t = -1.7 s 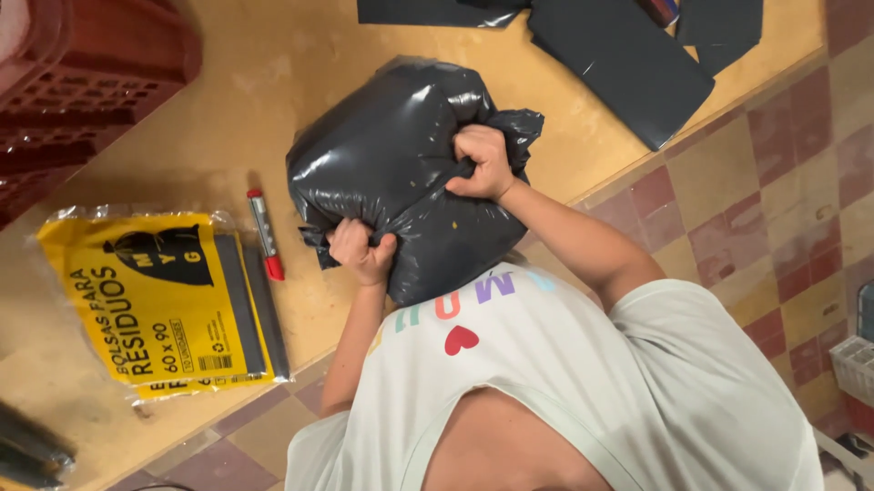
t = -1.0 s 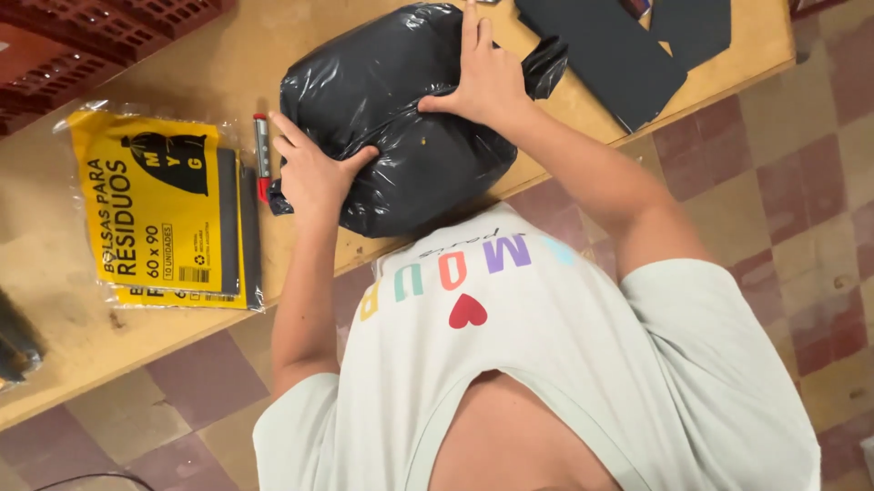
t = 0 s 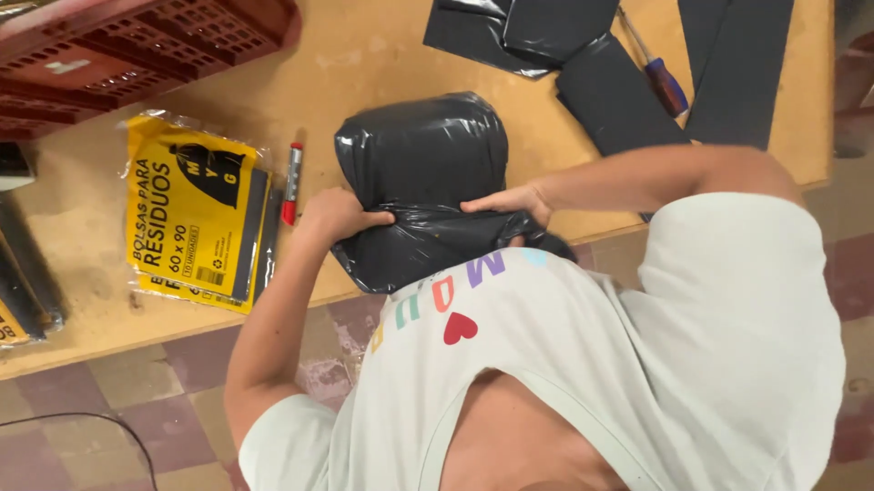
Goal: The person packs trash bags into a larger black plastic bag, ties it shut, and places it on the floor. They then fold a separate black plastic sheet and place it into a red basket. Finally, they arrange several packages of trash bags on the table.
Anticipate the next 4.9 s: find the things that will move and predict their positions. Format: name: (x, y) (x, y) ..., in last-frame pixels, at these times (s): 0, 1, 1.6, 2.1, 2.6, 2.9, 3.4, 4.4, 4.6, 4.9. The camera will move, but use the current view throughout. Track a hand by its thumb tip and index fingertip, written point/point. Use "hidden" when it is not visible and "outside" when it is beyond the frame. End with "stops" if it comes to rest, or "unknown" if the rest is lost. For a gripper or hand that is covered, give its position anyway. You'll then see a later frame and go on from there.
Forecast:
filled black plastic bag: (426, 191) (398, 195) (395, 199) (397, 203) (400, 212) (400, 203) (398, 205) stops
left hand: (399, 218)/(352, 221) (447, 232)/(433, 244) (440, 241)/(416, 262) (388, 242)/(376, 236) (351, 152)/(357, 164) (388, 228)/(389, 208) (390, 216)/(401, 201) (373, 236)/(386, 212) (364, 230)/(380, 202) (373, 232)/(377, 215)
right hand: (464, 208)/(474, 237) (332, 180)/(364, 196) (340, 217)/(350, 220) (379, 206)/(389, 211) (396, 209)/(414, 220) (397, 200)/(414, 214) (393, 220)/(411, 223) (397, 228)/(400, 222) (391, 226)/(400, 219) (392, 216)/(406, 215)

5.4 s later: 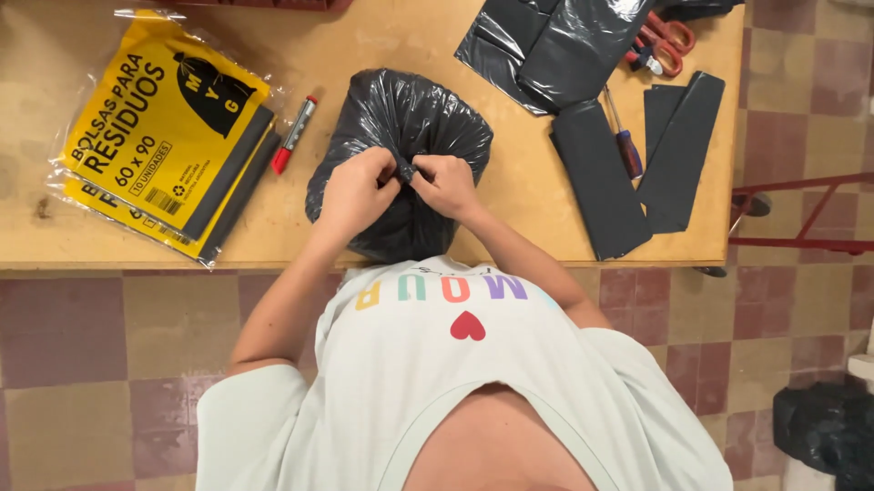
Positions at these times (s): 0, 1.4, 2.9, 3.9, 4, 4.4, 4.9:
left hand: (398, 184)/(390, 178) (407, 197)/(393, 178) (364, 200)/(355, 185) (392, 159)/(404, 180) (388, 154)/(401, 181) (390, 192)/(379, 197) (365, 210)/(354, 208)
right hand: (407, 171)/(423, 183) (411, 173)/(421, 180) (409, 180)/(418, 183) (400, 176)/(415, 179) (403, 179)/(413, 173) (421, 181)/(419, 169) (432, 159)/(423, 154)

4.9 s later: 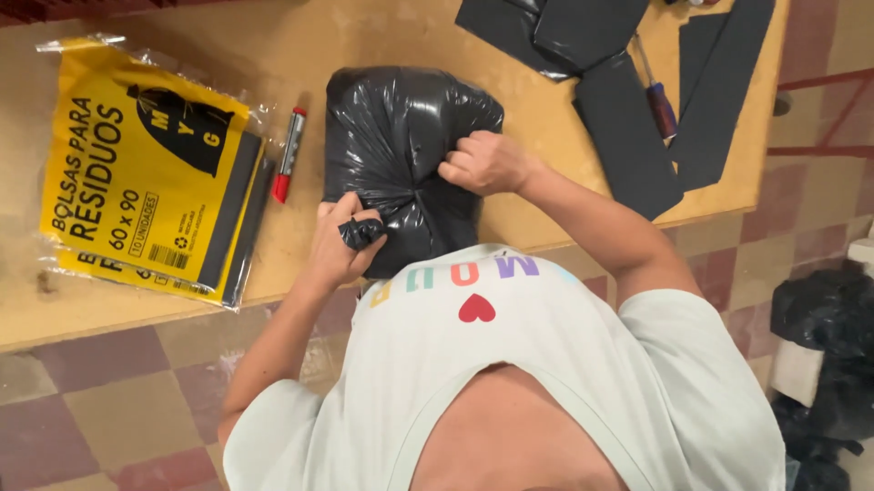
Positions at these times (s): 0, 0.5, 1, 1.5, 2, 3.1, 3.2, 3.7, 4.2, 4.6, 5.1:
filled black plastic bag: (407, 166) (416, 171) (433, 188) (419, 170) (413, 176) (405, 201) (404, 193) (404, 188) (395, 189) (398, 192) (406, 181)
left hand: (388, 237)/(374, 233) (394, 235)/(384, 236) (413, 222)/(416, 259) (380, 219)/(378, 251) (385, 232)/(378, 261) (417, 209)/(432, 199) (411, 208)/(437, 200) (392, 188)/(423, 181) (375, 200)/(371, 205) (387, 207)/(399, 201) (397, 192)/(387, 189)
right hand: (454, 172)/(441, 163) (447, 176)/(452, 172) (438, 189)/(453, 211) (445, 179)/(466, 197) (440, 153)/(443, 175) (410, 187)/(405, 192) (406, 189)/(403, 189) (400, 200)/(406, 206) (380, 217)/(383, 208) (390, 209)/(393, 198) (402, 205)/(406, 196)

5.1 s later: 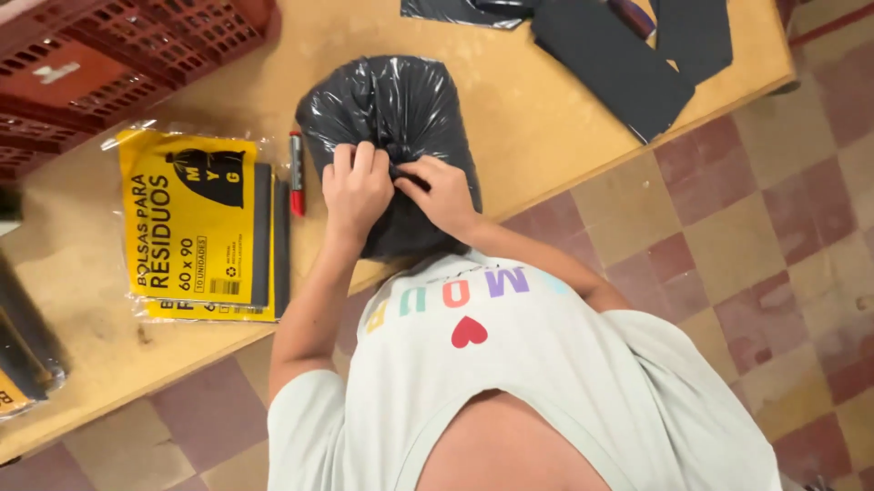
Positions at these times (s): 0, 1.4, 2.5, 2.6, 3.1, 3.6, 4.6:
filled black plastic bag: (389, 153) (381, 95) stops
marker with red cap: (296, 172) (296, 172) (285, 162) (297, 159) (457, 219) (561, 180) (418, 205)
left hand: (382, 163)/(377, 167) (325, 108)/(298, 115) (305, 188)/(295, 185) (322, 195)/(316, 186) (433, 255)/(423, 249) (409, 249)/(397, 270) (379, 96)/(397, 107)
right hand: (396, 179)/(397, 171) (427, 91)/(447, 56) (450, 160)/(457, 153) (437, 193)/(437, 182) (447, 223)/(438, 222) (541, 181)/(532, 182) (413, 203)/(404, 187)

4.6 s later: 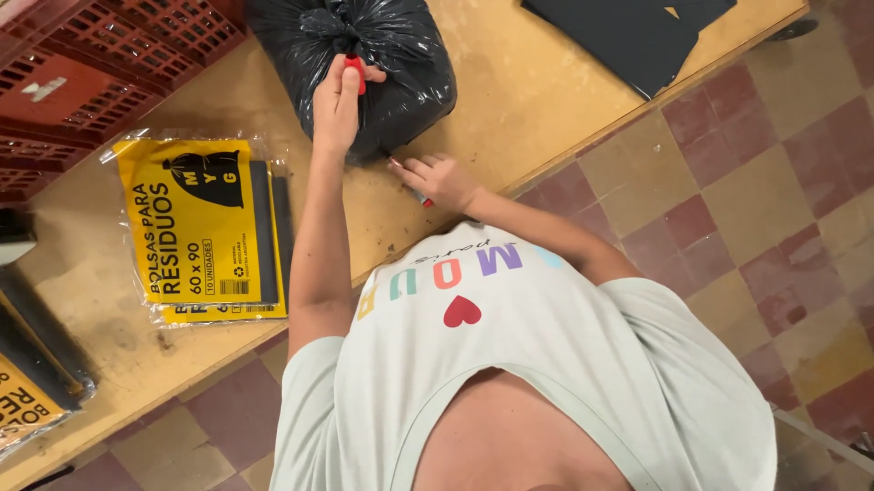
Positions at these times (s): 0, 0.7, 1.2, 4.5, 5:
filled black plastic bag: (358, 65) (353, 58) (353, 58) (395, 91) (408, 96)
marker with red cap: (408, 180) (488, 113) (446, 140) hidden hidden
left hand: (350, 66)/(371, 77) (419, 141)/(410, 122) (431, 178)/(422, 160) (356, 103)/(347, 77) (370, 137)/(357, 120)
right hand: (403, 178)/(391, 162) (476, 113)/(476, 101) (436, 142)/(435, 133) (493, 122)/(489, 116) (404, 128)/(396, 98)

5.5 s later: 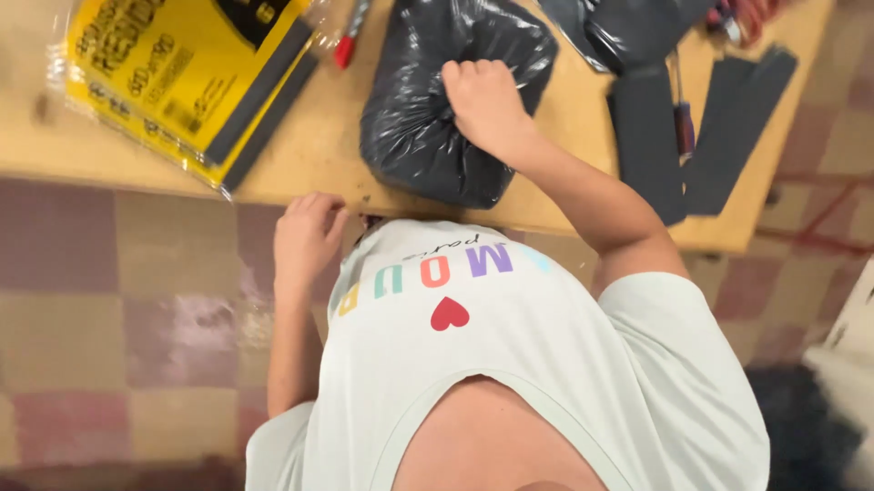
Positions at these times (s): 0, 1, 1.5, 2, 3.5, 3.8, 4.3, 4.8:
filled black plastic bag: (453, 98) (263, 337) (71, 433) outside outside outside outside outside
left hand: (344, 214)/(342, 209) (304, 361)/(278, 349) (156, 462)/(133, 459) outside outside outside outside outside
right hand: (474, 97)/(461, 87) (287, 296)/(269, 292) (84, 371)/(42, 372) outside outside outside outside outside/(5, 261)

